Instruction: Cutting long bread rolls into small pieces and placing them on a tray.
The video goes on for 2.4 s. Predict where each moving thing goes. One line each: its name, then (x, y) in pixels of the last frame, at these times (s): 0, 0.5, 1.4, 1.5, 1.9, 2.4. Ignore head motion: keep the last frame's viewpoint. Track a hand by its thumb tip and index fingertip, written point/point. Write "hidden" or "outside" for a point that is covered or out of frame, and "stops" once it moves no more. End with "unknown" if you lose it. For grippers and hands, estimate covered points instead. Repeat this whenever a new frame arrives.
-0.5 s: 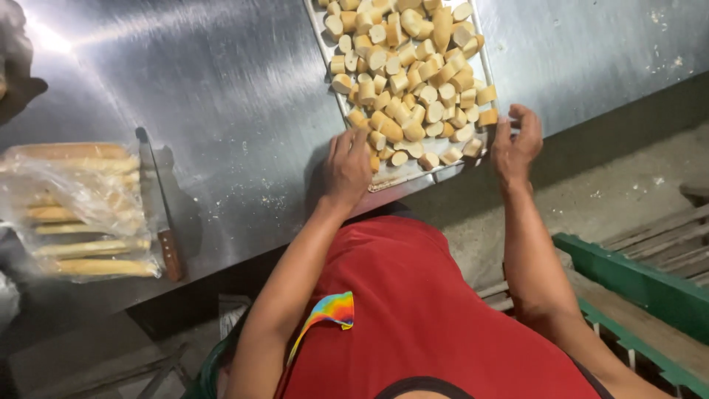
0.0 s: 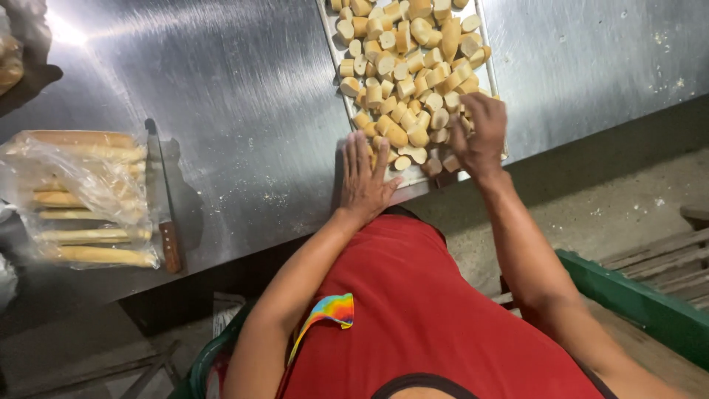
metal tray of cut bread pieces: (412, 75) (412, 75) (398, 91) (392, 91) (393, 104) (406, 92)
left hand: (401, 179)/(388, 141) (375, 183)/(361, 150) (350, 197)/(352, 194) (348, 195)/(351, 196) (342, 199)/(335, 177) (323, 177)/(324, 149)
right hand: (455, 117)/(463, 97) (429, 32)/(437, 4) (486, 165)/(488, 158) (483, 169)/(486, 157) (462, 192)/(461, 166) (455, 209)/(460, 185)

